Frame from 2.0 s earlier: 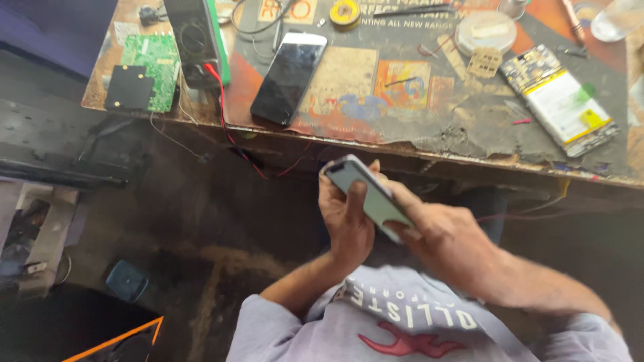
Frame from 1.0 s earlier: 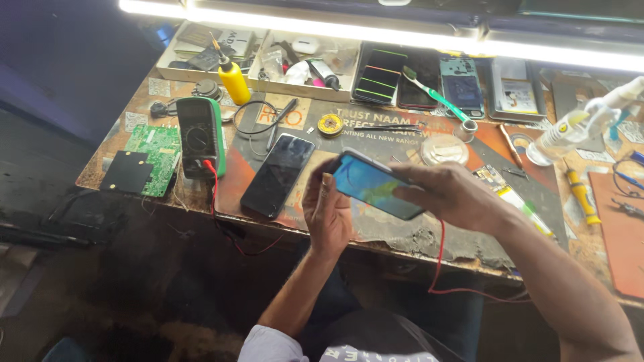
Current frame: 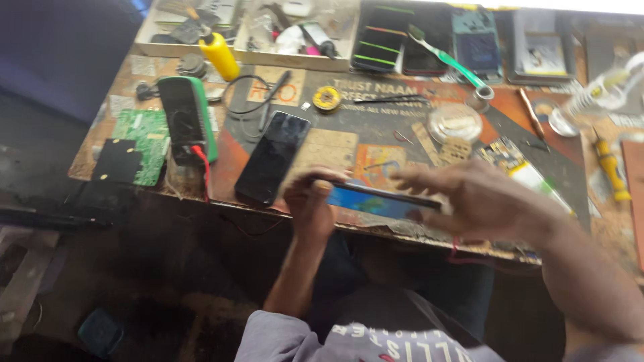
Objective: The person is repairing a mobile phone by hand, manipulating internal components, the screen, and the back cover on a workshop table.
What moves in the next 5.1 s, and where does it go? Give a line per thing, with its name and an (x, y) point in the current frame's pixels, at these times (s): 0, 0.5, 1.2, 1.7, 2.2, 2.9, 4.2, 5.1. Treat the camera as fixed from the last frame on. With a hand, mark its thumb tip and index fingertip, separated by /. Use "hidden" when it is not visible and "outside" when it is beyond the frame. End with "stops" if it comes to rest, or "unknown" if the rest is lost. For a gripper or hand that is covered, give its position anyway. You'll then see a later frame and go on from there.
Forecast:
smartphone with lit blue screen: (380, 200) (355, 186) (358, 194) (339, 261) (340, 260) (366, 301) (344, 286) (344, 296)
red charging cable with white plug: (457, 251) (567, 267) (472, 278) (487, 291) (465, 277) (462, 280) (464, 295) (460, 289)
left hand: (327, 186)/(335, 177) (299, 149)/(307, 142) (293, 161)/(298, 149) (271, 233)/(284, 223) (286, 249)/(297, 240) (342, 296)/(345, 286) (311, 273)/(319, 259) (366, 296)/(333, 258)
right hand: (412, 213)/(391, 175) (418, 218)/(422, 195) (450, 234)/(442, 223) (377, 294)/(381, 261) (380, 280)/(377, 261) (388, 301)/(385, 283) (370, 309)/(366, 280) (370, 305)/(371, 293)

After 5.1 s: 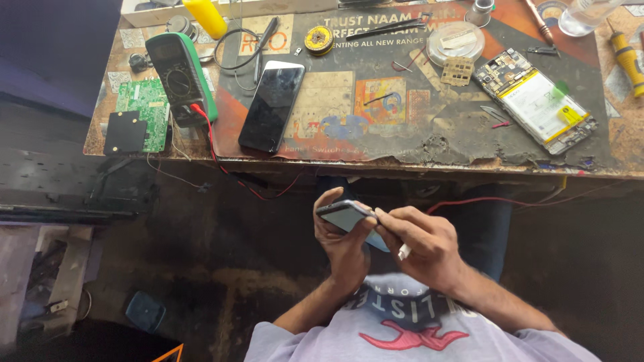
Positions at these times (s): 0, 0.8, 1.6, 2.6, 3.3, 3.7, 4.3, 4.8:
smartphone with lit blue screen: (352, 221) (347, 200) (355, 192) (362, 213) (400, 220) (368, 193) (367, 210) (373, 212)
red charging cable with white plug: (463, 201) (478, 205) (479, 201) (471, 200) (418, 160) (486, 201) (475, 199) (482, 193)
left hand: (373, 220)/(340, 191) (347, 191)/(319, 168) (328, 170)/(322, 165) (356, 202)/(331, 182) (402, 230)/(402, 215) (374, 202)/(377, 194) (367, 203)/(368, 193) (378, 209)/(374, 199)
right hand: (377, 227)/(377, 213) (386, 218)/(382, 195) (391, 218)/(393, 196) (386, 246)/(382, 204) (394, 167)/(392, 174) (390, 220)/(393, 197) (391, 218)/(387, 207) (397, 212)/(394, 209)

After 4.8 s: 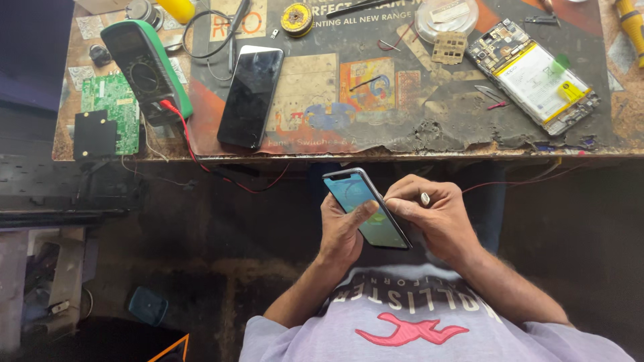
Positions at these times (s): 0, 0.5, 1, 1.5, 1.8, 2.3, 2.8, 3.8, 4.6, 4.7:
smartphone with lit blue screen: (367, 208) (368, 211) (371, 217) (374, 216) (376, 215) (375, 217) (376, 221) (364, 202) (355, 203) (350, 206)
red charging cable with white plug: (483, 184) (477, 184) (471, 176) (489, 164) (511, 163) (520, 163) (531, 168) (468, 273) (486, 179) (467, 180)
left hand: (373, 205)/(367, 194) (376, 209)/(370, 197) (379, 213)/(371, 200) (382, 211)/(376, 200) (381, 210)/(376, 198) (382, 213)/(376, 198) (385, 219)/(379, 204) (348, 207)/(370, 179) (334, 204)/(374, 174) (327, 206)/(370, 175)
right hand: (393, 207)/(389, 205) (394, 209)/(394, 210) (397, 215)/(397, 215) (401, 213)/(400, 214) (404, 214)/(401, 212) (402, 216)/(400, 217) (404, 221)/(404, 222) (397, 222)/(388, 206) (427, 219)/(428, 216) (414, 216)/(416, 213)

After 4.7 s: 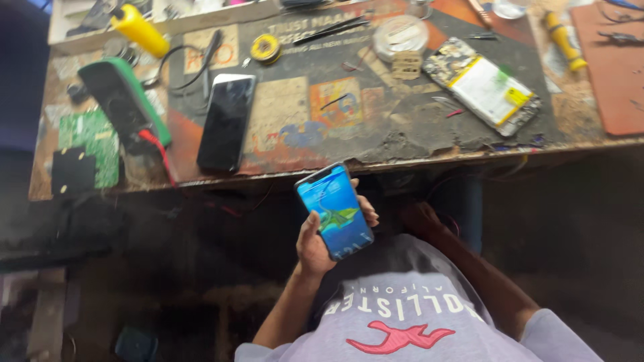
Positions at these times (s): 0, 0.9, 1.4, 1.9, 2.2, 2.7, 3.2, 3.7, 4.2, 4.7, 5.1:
smartphone with lit blue screen: (335, 211) (344, 211) (334, 199) (345, 221) (365, 231) (370, 236) stops
left hand: (311, 211)/(354, 180) (304, 197)/(368, 198) (300, 197)/(364, 186) (338, 212)/(334, 193) (359, 217)/(358, 208) (366, 221)/(364, 210) stops
right hand: (403, 220)/(405, 217) (419, 204)/(419, 177) (384, 211)/(391, 197) (377, 246)/(372, 224) (387, 225)/(379, 222) (390, 232)/(385, 230) stops

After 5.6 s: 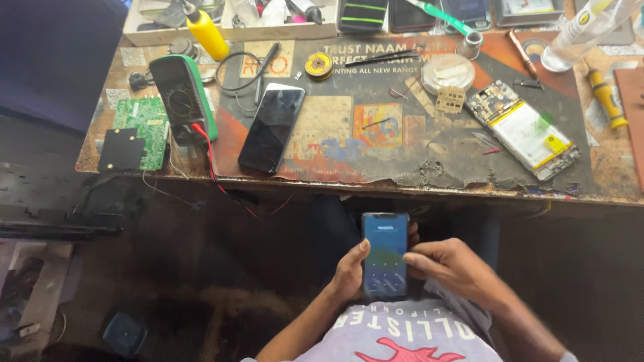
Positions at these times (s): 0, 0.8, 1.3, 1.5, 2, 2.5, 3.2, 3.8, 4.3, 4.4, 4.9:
smartphone with lit blue screen: (384, 254) (384, 269) (390, 268) (382, 257) (389, 258) (375, 279) (375, 285) (378, 287) (361, 263) (361, 259) (352, 258)
black tweezers: (382, 57) (377, 55) (388, 56) (379, 54) (435, 231) (416, 252) hidden hidden hidden hidden hidden
left hand: (367, 237)/(400, 227) (370, 250)/(404, 234) (380, 265)/(407, 234) (382, 261)/(397, 220) (382, 277)/(402, 238) (373, 286)/(394, 267) (365, 295)/(392, 288) (371, 298)/(387, 298) (340, 245)/(324, 223) (340, 246)/(320, 215) (353, 254)/(341, 230)
right hand: (407, 259)/(408, 263) (407, 57)/(414, 42) (414, 42)/(427, 33) (415, 72)/(424, 66) (411, 246)/(407, 230) (400, 261)/(399, 250) (397, 273)/(392, 262) (395, 286)/(387, 264) (385, 267)/(379, 243) (382, 270)/(375, 246) (367, 268)/(370, 248)

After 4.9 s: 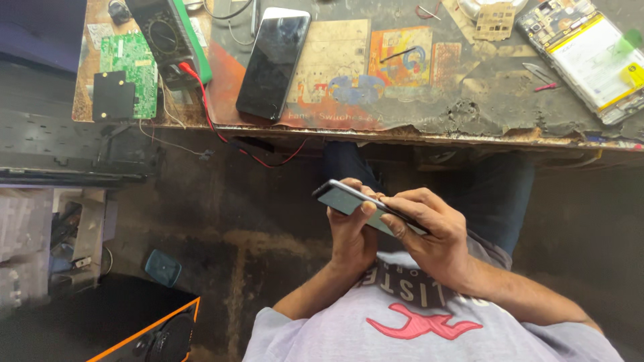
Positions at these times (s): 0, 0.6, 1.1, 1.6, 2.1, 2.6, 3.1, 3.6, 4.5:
smartphone with lit blue screen: (366, 207) (364, 202) (375, 203) (366, 204) (365, 212) (376, 208) (381, 207) (383, 219) (405, 222)
left hand: (368, 203)/(355, 176) (381, 212)/(362, 187) (381, 202)/(359, 165) (363, 193)/(341, 168) (362, 201)/(342, 175) (366, 189)/(356, 165) (385, 195)/(358, 159) (385, 202)/(363, 169) (435, 240)/(396, 167)
right hand: (383, 218)/(387, 197) (393, 218)/(394, 205) (397, 218)/(398, 197) (406, 223)/(403, 209) (448, 97)/(446, 101) (444, 105)/(436, 107) (412, 221)/(402, 205) (411, 233)/(401, 218) (436, 212)/(423, 188)

